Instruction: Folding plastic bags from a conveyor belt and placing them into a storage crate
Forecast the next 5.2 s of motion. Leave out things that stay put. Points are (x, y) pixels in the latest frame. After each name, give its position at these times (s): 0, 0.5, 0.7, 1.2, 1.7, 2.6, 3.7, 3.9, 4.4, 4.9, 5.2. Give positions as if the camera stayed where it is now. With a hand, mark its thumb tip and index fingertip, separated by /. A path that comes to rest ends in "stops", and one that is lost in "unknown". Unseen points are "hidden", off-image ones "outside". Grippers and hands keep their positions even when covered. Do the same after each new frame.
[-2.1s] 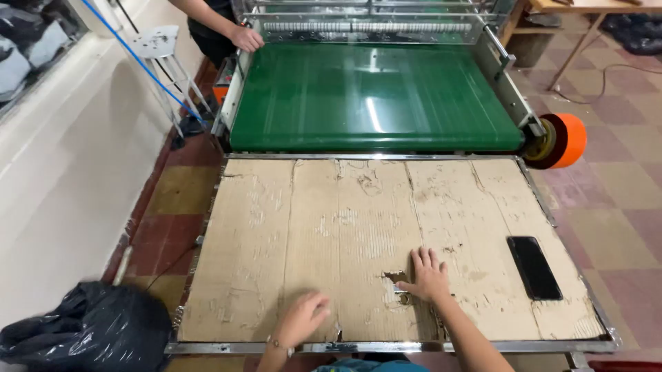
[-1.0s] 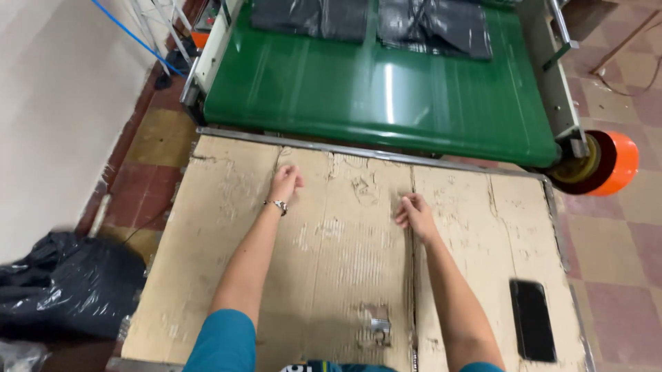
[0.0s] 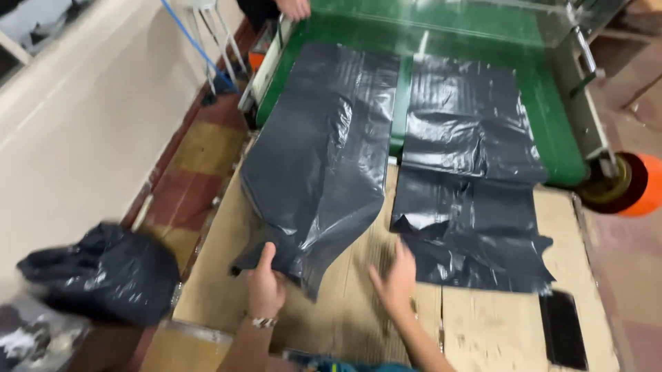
black plastic bag: (321, 165) (291, 248) (305, 228) (312, 222) (314, 219) (322, 230) (313, 263) (314, 263) (312, 298) (291, 280) (286, 280)
black plastic bag: (468, 174) (468, 174) (468, 174) (468, 174) (468, 174) (468, 174) (468, 174) (468, 174) (468, 174) (501, 215) (514, 205)
left hand: (274, 270)/(270, 243) (241, 217)/(242, 200) (251, 229)/(229, 219) (232, 274)/(225, 277) (337, 258)/(329, 230) (308, 201)/(321, 208) (313, 262)/(307, 232) (271, 308)/(263, 263) (278, 290)/(283, 301) (260, 261)/(250, 241) (415, 279)/(416, 253)
right hand: (370, 265)/(399, 239) (384, 307)/(373, 285) (369, 250)/(371, 249) (379, 239)/(378, 237) (374, 218)/(389, 214) (367, 166)/(370, 162) (314, 258)/(322, 227) (349, 247)/(362, 221) (304, 352)/(304, 339) (437, 293)/(438, 292) (531, 257)/(568, 254)

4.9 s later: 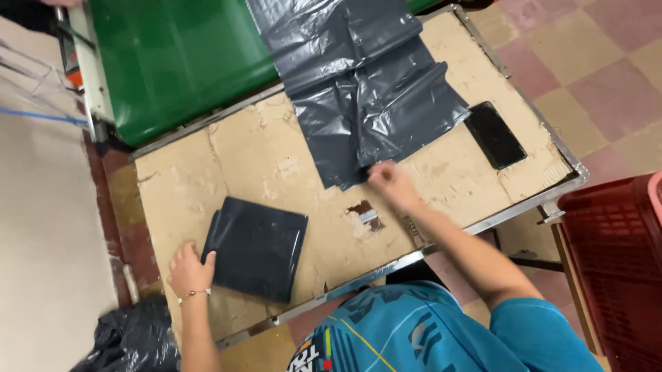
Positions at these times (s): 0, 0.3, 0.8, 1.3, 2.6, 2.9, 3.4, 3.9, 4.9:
black plastic bag: (352, 72) (354, 65) (366, 62) (368, 49) (403, 203) (388, 142) (362, 131) (363, 133) (372, 162)
left hand: (215, 255)/(194, 246) (344, 177)/(330, 155) (417, 126)/(399, 102) (360, 169)/(335, 163) (348, 306)/(357, 291) (288, 155)/(292, 143) (294, 136)/(290, 141) (350, 126)/(341, 119) (304, 173)/(286, 164)
right hand: (368, 175)/(371, 174) (429, 87)/(457, 62) (424, 79)/(440, 53) (440, 79)/(431, 59) (574, 197)/(556, 191) (493, 66)/(481, 57) (396, 74)/(402, 70) (378, 62)/(390, 42) (458, 160)/(437, 153)

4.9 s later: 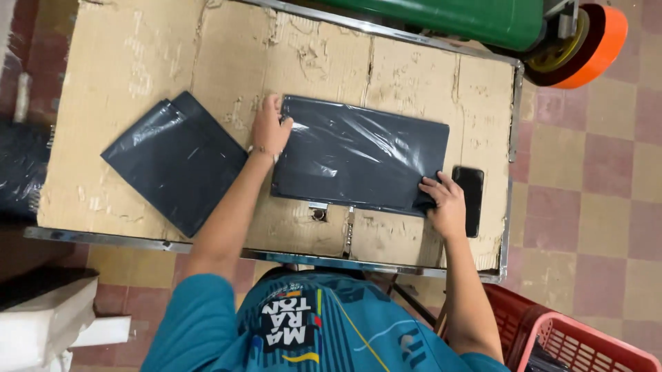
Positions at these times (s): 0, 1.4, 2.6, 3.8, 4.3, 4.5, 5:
black plastic bag: (174, 160) (174, 160) (206, 164) (189, 153) (191, 162) (210, 192) outside
black plastic bag: (360, 155) (403, 186) (352, 216) (179, 156) (186, 164) (209, 195) outside
left hand: (290, 119)/(278, 98) (389, 152)/(374, 140) (175, 122)/(162, 120) (143, 138)/(118, 108) (172, 119)/(166, 108) (184, 174)/(186, 156) (345, 318)/(355, 306)
right hand: (432, 204)/(421, 187) (417, 222)/(400, 217) (380, 227)/(383, 223) (207, 197)/(219, 167) (165, 209)/(184, 164) (228, 204)/(256, 166) outside

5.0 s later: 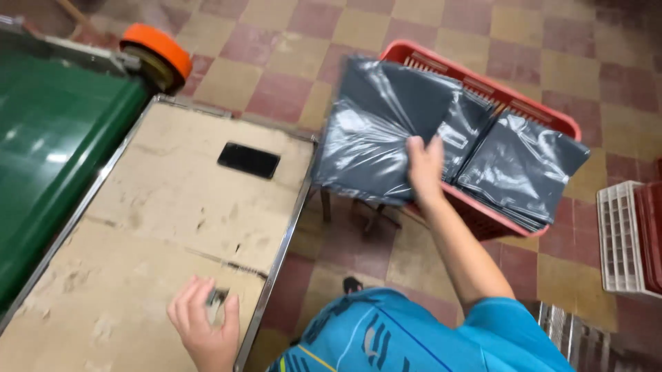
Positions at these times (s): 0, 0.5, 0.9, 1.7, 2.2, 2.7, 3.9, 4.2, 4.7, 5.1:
black plastic bag: (385, 129) (445, 133) hidden hidden hidden hidden hidden hidden hidden hidden
black plastic bag: (385, 129) (444, 128) hidden hidden hidden hidden hidden hidden hidden hidden
left hand: (230, 293)/(213, 283) (261, 285)/(249, 275) (233, 340)/(225, 334) outside (27, 363)/(38, 359) outside outside outside outside outside
right hand: (416, 137)/(421, 130) (460, 128)/(506, 108) (287, 201)/(283, 173) (191, 254)/(194, 242) (110, 224)/(109, 227) (54, 210)/(71, 221) (187, 333)/(157, 345) (100, 326)/(115, 311) (111, 311)/(110, 305) (35, 311)/(27, 285)

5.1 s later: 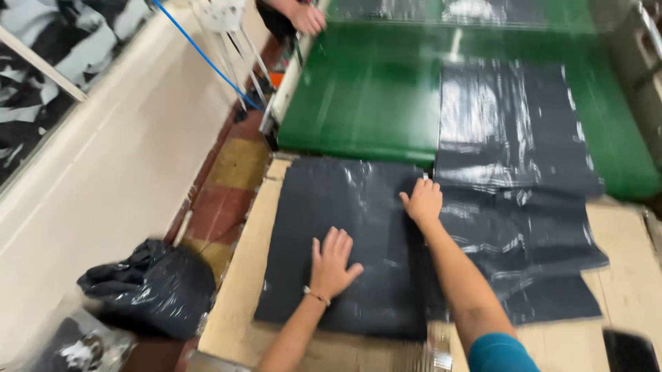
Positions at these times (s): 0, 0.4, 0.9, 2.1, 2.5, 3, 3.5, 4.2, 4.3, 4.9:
black plastic bag: (346, 246) (339, 242) (321, 264) (328, 293) (340, 335) (327, 308) (322, 313) stops
black plastic bag: (512, 191) (512, 191) (512, 191) (512, 191) (512, 191) (515, 234) (509, 199) (508, 194) (515, 202) (493, 252)
left hand: (362, 267)/(350, 240) (367, 264)/(360, 243) (267, 207)/(267, 217) (286, 323)/(287, 314) (307, 314)/(316, 317) (284, 284)/(273, 269) (440, 260)/(412, 254) (428, 262)/(418, 262) (428, 257)/(423, 262) (409, 311)/(399, 287)
right hand: (401, 195)/(420, 182) (389, 177)/(403, 171) (402, 280)/(395, 283) (325, 322)/(328, 286) outside (488, 332)/(489, 324) (589, 260)/(589, 265) (567, 265)/(567, 263) (611, 246)/(598, 241) outside/(597, 365)

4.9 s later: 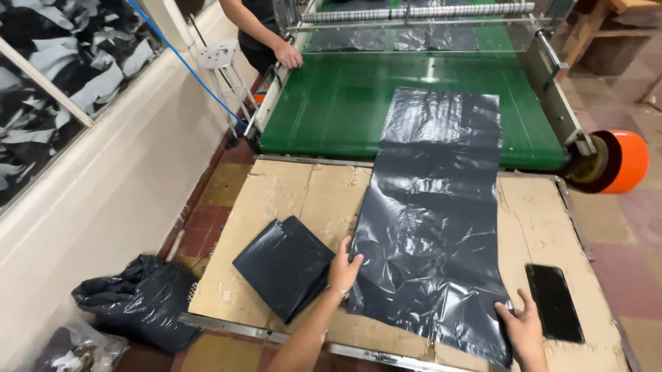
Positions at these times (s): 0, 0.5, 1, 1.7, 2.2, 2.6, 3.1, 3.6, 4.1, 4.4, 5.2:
black plastic bag: (434, 217) (466, 264) (429, 229) (435, 206) (436, 206) (433, 235) (440, 242) (454, 250) (483, 258) (491, 254) (401, 278)
left hand: (361, 257)/(353, 241) (342, 290)/(356, 294) (367, 201)/(357, 200) (410, 228)/(405, 209) (398, 219)/(406, 220) (346, 210)/(359, 221) (370, 266)/(360, 245) (431, 316)/(428, 320) (429, 265)/(416, 262) (438, 268)/(427, 258) (256, 251)/(247, 245)
right hand: (499, 303)/(514, 289) (631, 370)/(619, 353) (472, 202)/(477, 205) (457, 196)/(477, 195) (460, 183)/(462, 177) (480, 276)/(483, 272) (505, 318)/(487, 298) (416, 338)/(413, 320) (489, 334)/(478, 332) (486, 345)/(480, 344) (476, 319)/(482, 315)

